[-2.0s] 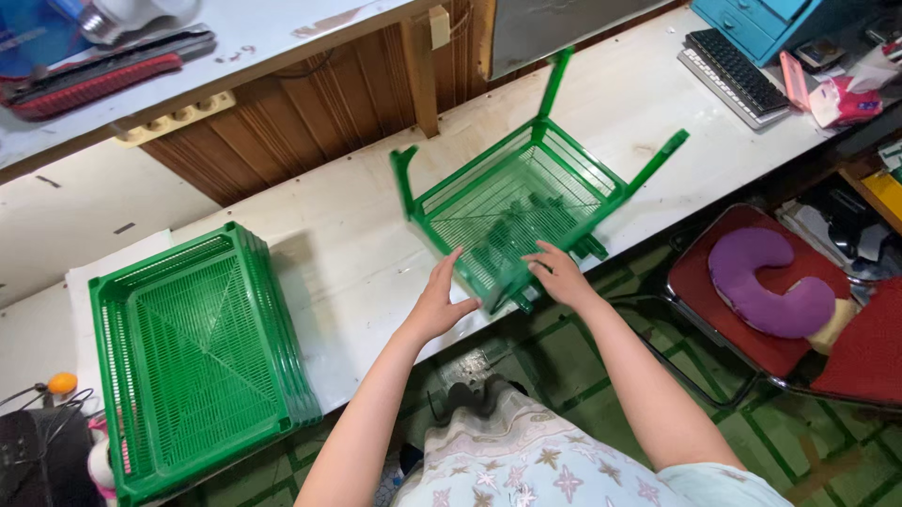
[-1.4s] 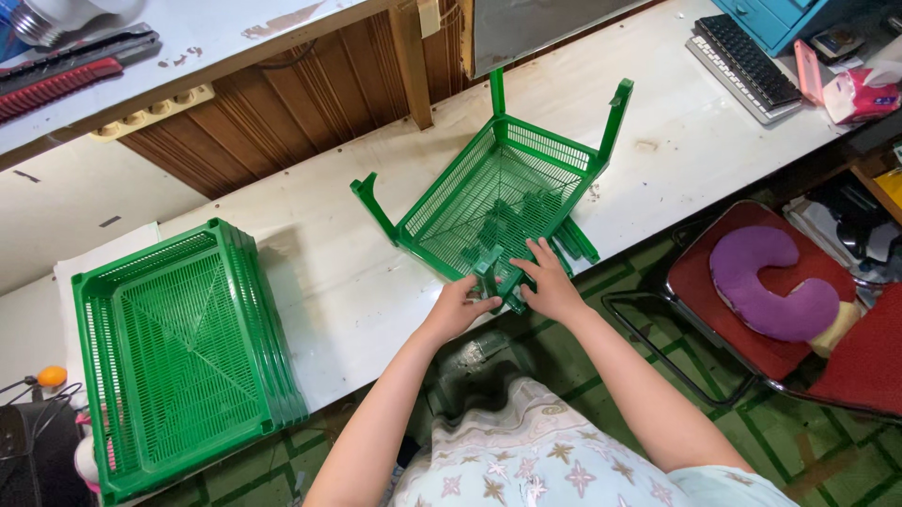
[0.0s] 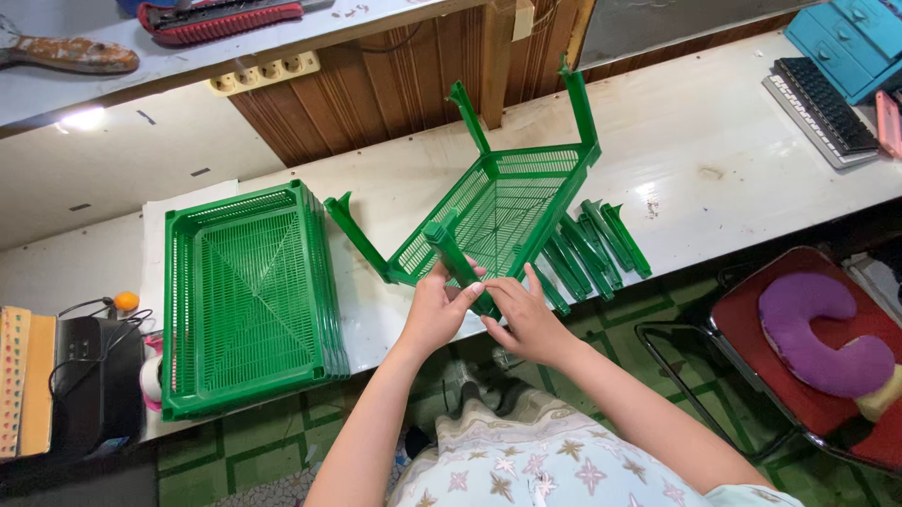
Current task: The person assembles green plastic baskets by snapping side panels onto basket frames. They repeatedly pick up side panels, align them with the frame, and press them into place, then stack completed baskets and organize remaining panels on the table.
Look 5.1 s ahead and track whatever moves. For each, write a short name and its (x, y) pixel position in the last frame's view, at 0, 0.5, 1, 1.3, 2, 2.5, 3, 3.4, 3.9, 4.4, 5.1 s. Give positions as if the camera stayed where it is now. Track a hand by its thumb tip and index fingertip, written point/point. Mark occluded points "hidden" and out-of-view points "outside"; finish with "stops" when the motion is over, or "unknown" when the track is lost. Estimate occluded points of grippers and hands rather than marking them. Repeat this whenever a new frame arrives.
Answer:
green plastic basket: (496, 223) (490, 197) (473, 200) (463, 202) (458, 192) (444, 188) (442, 191) (439, 191) (435, 195) (460, 203) (460, 203)
green plastic basket leg: (457, 262) (426, 285) (426, 306) (421, 304) (411, 303) (418, 325) (405, 303) (413, 343) (420, 324) (408, 287) (546, 243)
left hand: (479, 287)/(471, 264) (454, 296)/(444, 278) (451, 304)/(442, 291) (478, 323)/(479, 311) (480, 299)/(454, 288) (485, 305)/(457, 301) (477, 307)/(452, 294) (477, 313)/(451, 309) (424, 304)/(427, 290) (354, 282)/(347, 270) (510, 312)/(507, 298)
right hand: (485, 323)/(484, 291) (501, 322)/(482, 297) (511, 303)/(467, 282) (506, 262)/(492, 222) (461, 232)/(480, 238) (457, 230)/(474, 243) (458, 231)/(476, 248) (458, 229)/(476, 247) (457, 242)/(468, 245) (483, 300)/(467, 280) (573, 256)/(568, 234)

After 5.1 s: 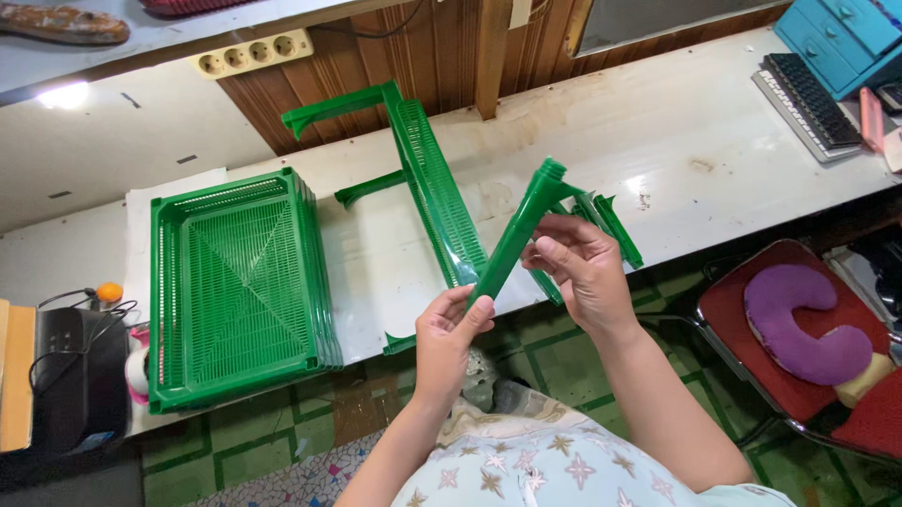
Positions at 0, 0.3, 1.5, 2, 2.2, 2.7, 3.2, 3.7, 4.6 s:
green plastic basket: (437, 194) (437, 194) (437, 194) (437, 194) (437, 194) (441, 187) (434, 184) (437, 169) (427, 139)
green plastic basket leg: (517, 232) (540, 231) (526, 250) hidden hidden hidden hidden hidden hidden
green plastic basket leg: (402, 342) (402, 342) (402, 342) (402, 342) (415, 327) (419, 328) (402, 333) (363, 349) (349, 225)
left hand: (483, 302)/(480, 288) (548, 308)/(535, 286) (473, 303)/(438, 263) (424, 318)/(404, 278) (440, 342)/(431, 310) (443, 338)/(440, 316) (449, 325)/(443, 300) (449, 306)/(435, 276) (438, 201)/(395, 205)
right hand: (544, 246)/(539, 224) (536, 274)/(549, 232) (516, 282)/(521, 257) (483, 303)/(482, 290) (475, 317)/(476, 304) (473, 295)/(471, 289) (462, 227)/(467, 223) (445, 156)/(452, 151) (419, 120)/(424, 90)

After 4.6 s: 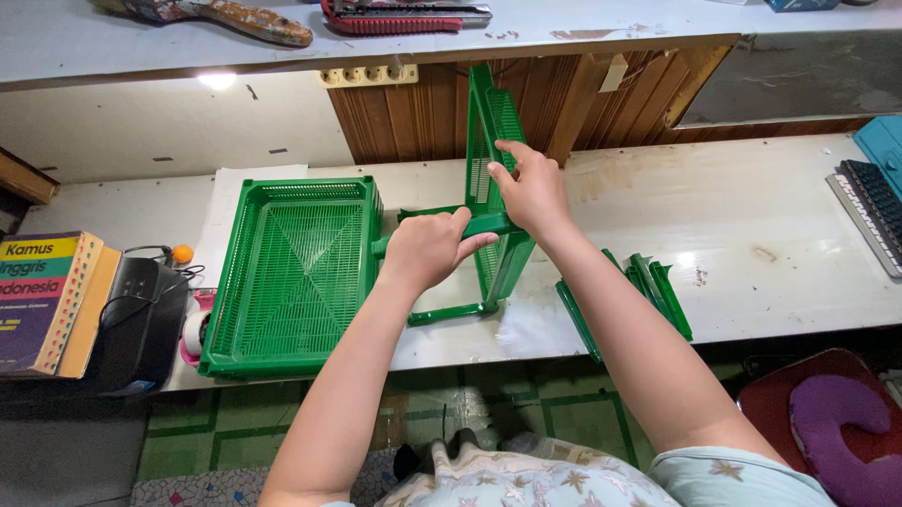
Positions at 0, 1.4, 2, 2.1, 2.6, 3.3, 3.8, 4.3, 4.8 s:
green plastic basket: (499, 183) (493, 178) (494, 184) (492, 183) (471, 183) (463, 184) (462, 186) (471, 185) (484, 188)
green plastic basket leg: (437, 234) (437, 219) (434, 225) (432, 224) (421, 239) (397, 226) (404, 241) (412, 220) (447, 244)
left hand: (494, 239)/(453, 234) (491, 246)/(445, 238) (491, 241)/(458, 234) (493, 242)/(458, 235) (505, 252)/(461, 249) (488, 241)/(446, 238) (489, 245)/(448, 248) (483, 243)/(444, 235) (461, 258)/(456, 264)
right hand: (492, 167)/(501, 143) (488, 172)/(496, 147) (501, 160)/(506, 147) (501, 158)/(508, 146) (487, 163)/(491, 162) (468, 171)/(474, 166) (473, 163)/(475, 160) (474, 169)/(478, 165) (495, 164)/(498, 162)

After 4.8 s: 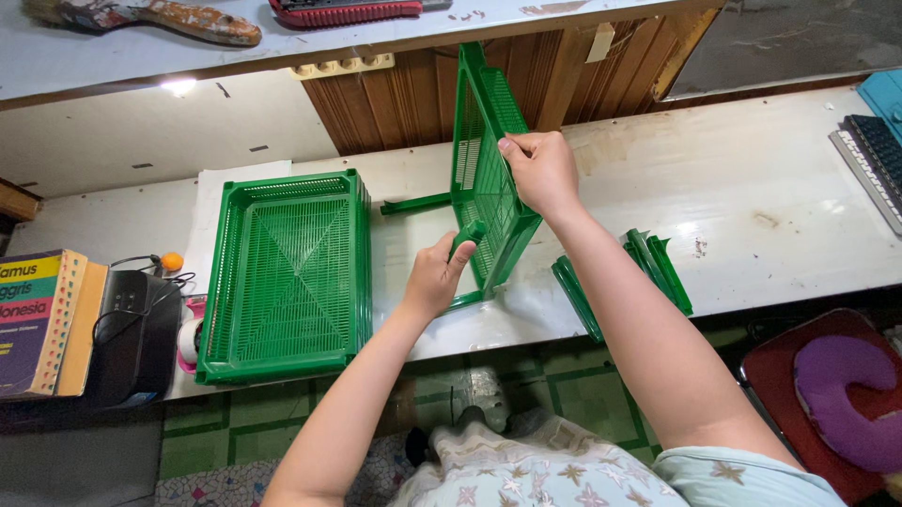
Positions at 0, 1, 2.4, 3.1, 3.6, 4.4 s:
green plastic basket: (490, 169) (473, 162) (503, 169) (503, 169) (503, 169) (516, 169)
green plastic basket leg: (462, 245) (445, 282) (659, 289) (614, 279) hidden hidden
green plastic basket leg: (465, 299) (465, 299) (465, 299) (465, 299) (442, 309) (454, 317)
left hand: (471, 244)/(466, 250) (413, 285)/(417, 263) (641, 341)/(656, 319) (499, 329)/(491, 306) (471, 317)/(464, 290) (471, 326)/(477, 305)
right hand: (501, 143)/(503, 140) (480, 168)/(481, 145) (663, 293)/(671, 265) (600, 297)/(605, 278) (589, 280)/(594, 260) (522, 263)/(530, 241)

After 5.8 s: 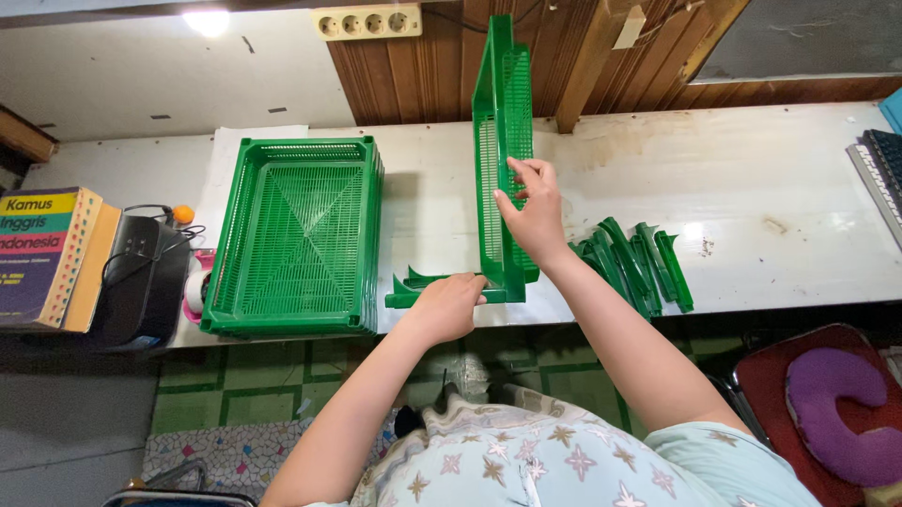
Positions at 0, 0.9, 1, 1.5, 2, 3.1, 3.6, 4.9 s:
green plastic basket: (503, 166) (503, 176) (506, 177) (513, 203) (505, 183) stops
green plastic basket leg: (440, 297) (447, 279) (447, 278) (471, 382) (474, 294) (460, 266) (471, 264) (650, 254)
left hand: (479, 304)/(479, 292) (508, 306)/(482, 276) (512, 301)/(479, 276) (511, 386)/(490, 372) (470, 296)/(479, 306) (426, 258)/(414, 231) (420, 256)/(411, 232) (625, 341)/(615, 311)
right hand: (498, 193)/(509, 156) (501, 220)/(510, 210) (503, 217)/(511, 207) (514, 238)/(522, 219) (498, 230)/(500, 209) (532, 248)/(524, 232) (534, 297)/(535, 261) (612, 304)/(636, 276)

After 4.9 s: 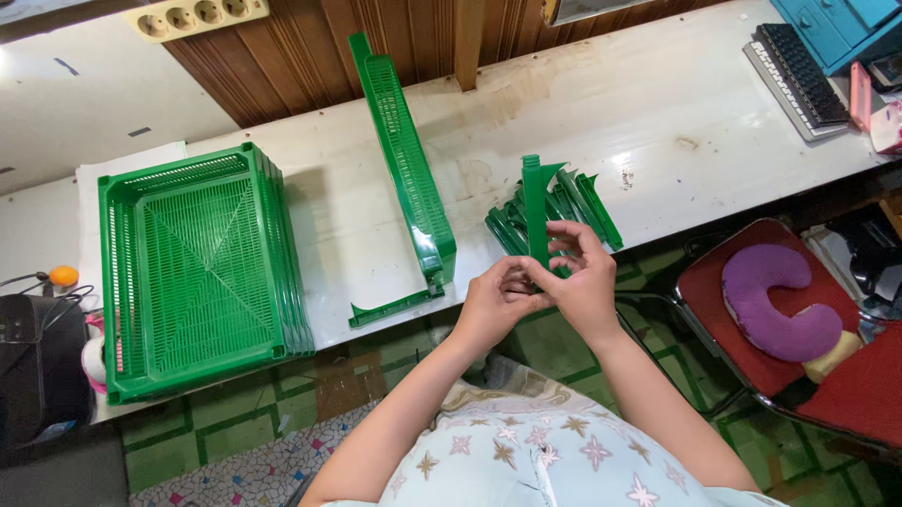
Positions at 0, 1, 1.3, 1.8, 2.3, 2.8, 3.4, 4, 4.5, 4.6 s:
green plastic basket: (409, 166) (409, 166) (409, 166) (409, 166) (398, 150) (379, 155) (351, 148) (353, 120) (352, 114) (359, 114)
green plastic basket leg: (536, 214) (518, 223) (517, 220) hidden hidden hidden hidden hidden hidden hidden
green plastic basket leg: (390, 308) (390, 308) (378, 289) (390, 286) (378, 295) (356, 304) (307, 312) (266, 269) (297, 265) (294, 261)
left hand: (549, 296)/(537, 266) (414, 308)/(403, 295) (406, 309)/(392, 289) (412, 299)/(406, 279) (404, 299)/(405, 284) (408, 303)/(395, 283) (410, 286)/(386, 264) (404, 226)/(357, 227) (429, 216)/(380, 225) (426, 219)/(378, 223)
right hand: (530, 262)/(548, 228) (523, 242)/(529, 223) (522, 242)/(531, 218) (475, 243)/(475, 231) (448, 261)/(444, 239) (428, 244)/(429, 199) (391, 199)/(392, 147) (367, 122)/(373, 84) (382, 113)/(386, 82) (383, 117)/(388, 87)

